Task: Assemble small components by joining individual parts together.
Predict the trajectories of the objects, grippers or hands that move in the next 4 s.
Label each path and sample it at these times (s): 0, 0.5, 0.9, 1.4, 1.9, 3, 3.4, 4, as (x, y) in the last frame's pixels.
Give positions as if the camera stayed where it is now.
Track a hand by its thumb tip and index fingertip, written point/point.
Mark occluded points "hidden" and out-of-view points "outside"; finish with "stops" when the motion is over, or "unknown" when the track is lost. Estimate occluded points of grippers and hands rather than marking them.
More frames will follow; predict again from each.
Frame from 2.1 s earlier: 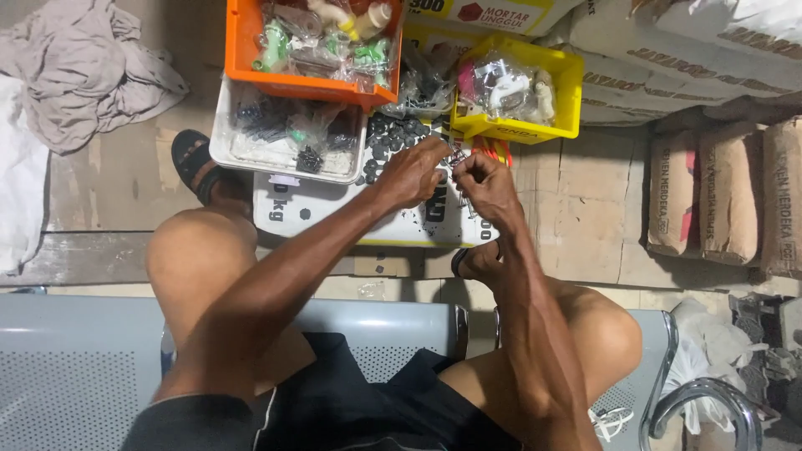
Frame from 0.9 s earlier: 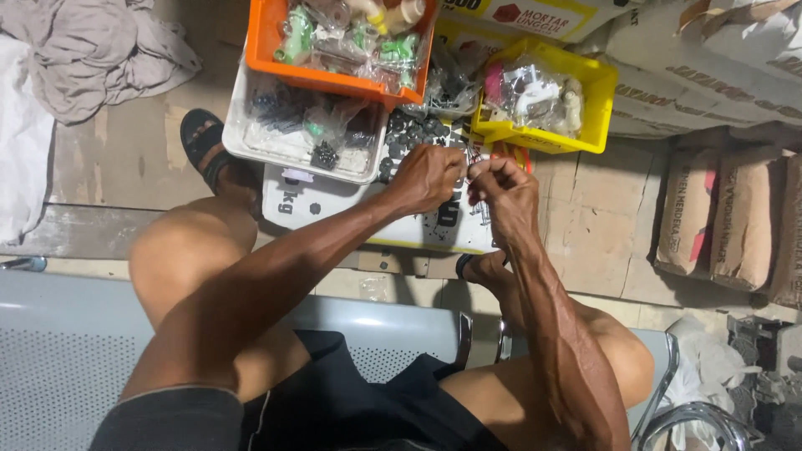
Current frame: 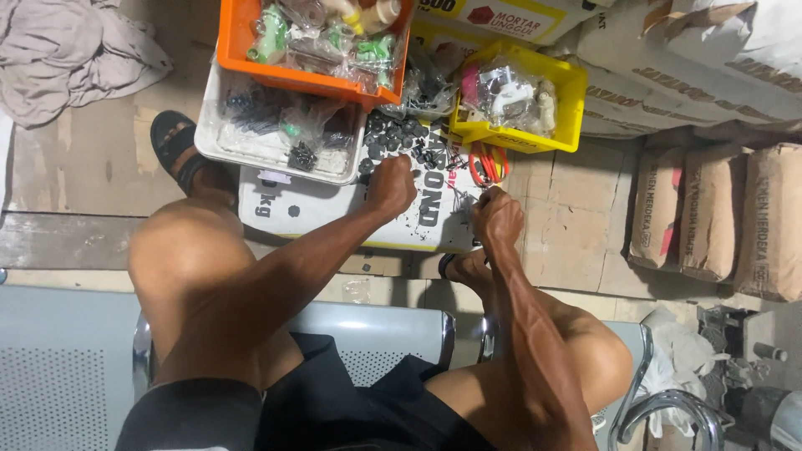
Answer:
left hand: (406, 178)/(405, 180) (421, 164)/(420, 173) (421, 163)/(421, 168) (436, 150)/(436, 154) (440, 156)/(441, 158) (401, 182)/(400, 178) (416, 183)/(409, 191) (424, 181)/(424, 178)
right hand: (479, 206)/(477, 206) (469, 171)/(473, 155) (457, 179)/(461, 173) (462, 161)/(460, 146) (449, 164)/(448, 158) (476, 209)/(476, 209) (455, 175)/(454, 154) (454, 182)/(453, 172)

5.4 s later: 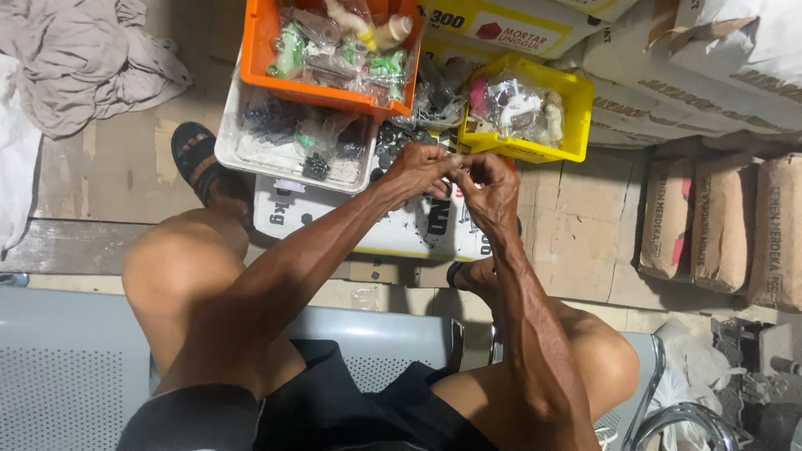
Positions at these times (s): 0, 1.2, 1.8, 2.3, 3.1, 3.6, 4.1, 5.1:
small metal screw: hidden hidden (463, 161) (457, 162) (449, 184) (446, 187) hidden hidden
small metal screw: hidden hidden hidden hidden hidden hidden (461, 177) (460, 160)
left hand: (460, 157)/(452, 170) (425, 181)/(426, 176) (446, 156)/(447, 160) (444, 159)/(444, 166) (441, 159)/(442, 158) (422, 177)/(424, 176) (448, 178)/(457, 177) (455, 156)/(454, 153)
right hand: (456, 170)/(460, 161) (445, 185)/(447, 177) (474, 163)/(470, 159) (469, 171)/(462, 167) (452, 185)/(457, 180) (451, 190)/(463, 182) (462, 182)/(465, 180) (468, 166)/(474, 162)

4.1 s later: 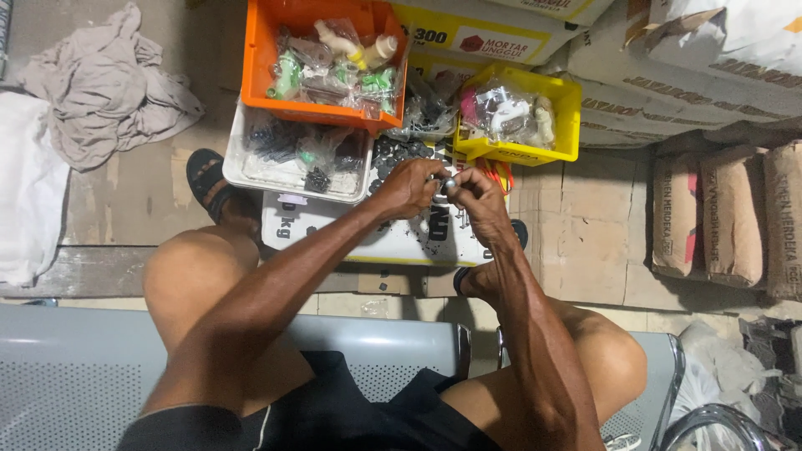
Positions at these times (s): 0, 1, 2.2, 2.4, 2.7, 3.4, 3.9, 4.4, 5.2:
small metal screw: (449, 183) (444, 166) (467, 205) hidden hidden hidden hidden hidden hidden
left hand: (437, 185)/(446, 183) (439, 163)/(438, 160) (414, 194)/(409, 193) (409, 193)/(407, 195) (415, 194)/(411, 197) (442, 180)/(443, 181) (441, 179)/(440, 184) (453, 169)/(447, 163) (405, 180)/(406, 173)
right hand: (449, 188)/(452, 186) (451, 171)/(457, 167) (471, 213)/(473, 209) (467, 220)/(472, 215) (452, 201)/(456, 195) (476, 176)/(474, 169) (462, 175)/(461, 176) (454, 174)/(457, 169) (454, 203)/(459, 201)

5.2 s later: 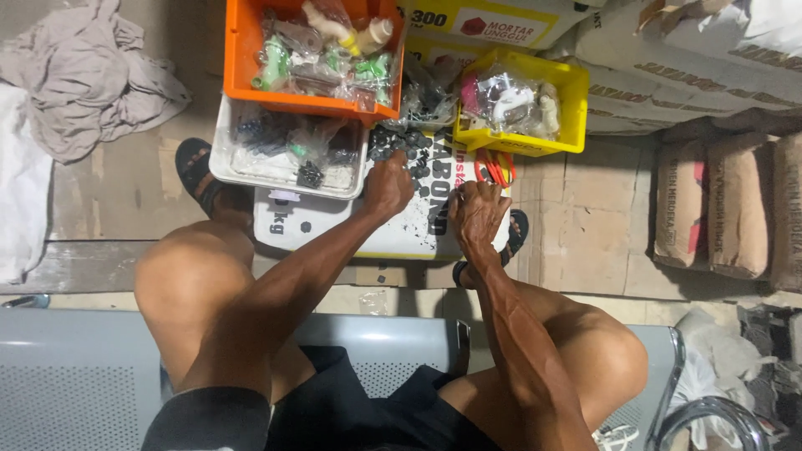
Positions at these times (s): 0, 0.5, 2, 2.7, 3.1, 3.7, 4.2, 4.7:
small metal screw: hidden hidden hidden hidden hidden (450, 173) (436, 183) (442, 180)
left hand: (407, 174)/(407, 167) (416, 169)/(419, 167) (456, 155)/(452, 161) (412, 180)/(405, 187) (408, 173)/(409, 174) (431, 174)/(435, 173) (433, 180)/(436, 187) (431, 172)/(435, 173)
right hand: (457, 198)/(462, 195) (425, 179)/(431, 176) (456, 162)/(461, 157) (468, 204)/(467, 204) (469, 201)/(471, 201) (456, 176)/(460, 172) (438, 185)/(445, 186) (442, 185)/(441, 182)

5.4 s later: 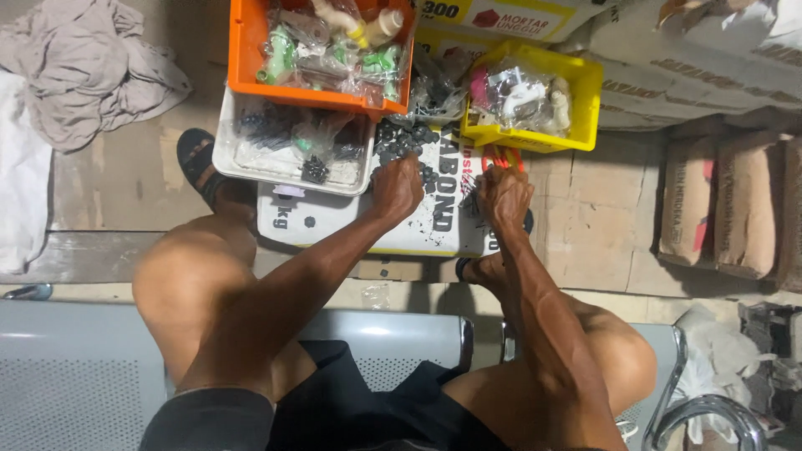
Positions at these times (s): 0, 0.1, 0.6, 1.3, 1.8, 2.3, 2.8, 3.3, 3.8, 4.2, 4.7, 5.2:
left hand: (415, 173)/(415, 172) (404, 188)/(406, 181) (404, 195)/(407, 194) (463, 179)/(472, 176) (464, 164)/(460, 151) (464, 177)/(473, 176) (459, 160)/(470, 157) (413, 189)/(418, 188) (423, 179)/(423, 183) (439, 164)/(440, 159) (441, 162)/(445, 159) (439, 156)/(447, 152)
right hand: (487, 183)/(487, 181) (487, 182)/(488, 181) (486, 178)/(489, 176) (480, 174)/(479, 165) (479, 181)/(475, 175) (484, 178)/(477, 176) (468, 179)/(469, 150) (445, 208)/(444, 200) (470, 205)/(477, 191) (450, 179)/(450, 180) (455, 179)/(450, 179) (449, 182)/(457, 157)

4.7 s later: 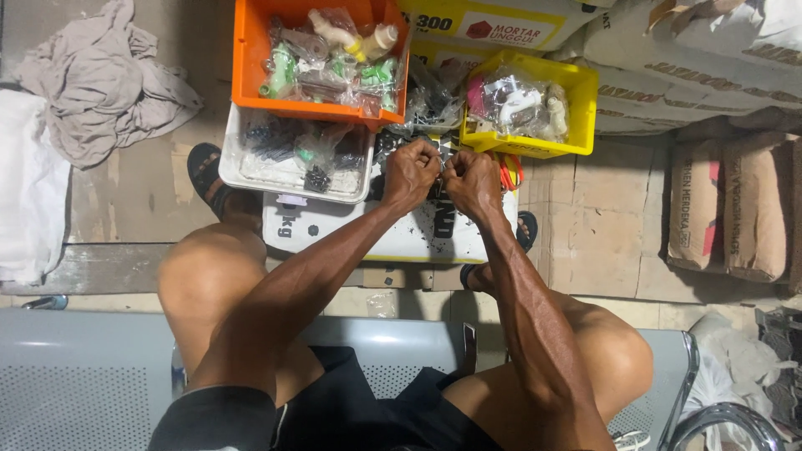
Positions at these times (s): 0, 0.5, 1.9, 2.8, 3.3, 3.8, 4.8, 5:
small metal screw: hidden hidden hidden (445, 169) (449, 164) (436, 200) hidden hidden
small black washer: hidden hidden (412, 171) (439, 171) (446, 164) hidden hidden hidden
left hand: (435, 157)/(439, 155) (432, 151)/(441, 147) (423, 177)/(428, 172) (433, 170)/(438, 166) (439, 163)/(445, 160) (417, 190)/(422, 186) (427, 181)/(431, 178) (426, 180)/(429, 175)
right hand: (449, 173)/(444, 174) (441, 174)/(448, 150) (468, 191)/(469, 183) (442, 176)/(443, 178) (439, 173)/(451, 144) (448, 203)/(452, 192) (467, 204)/(471, 200) (464, 202)/(463, 203)

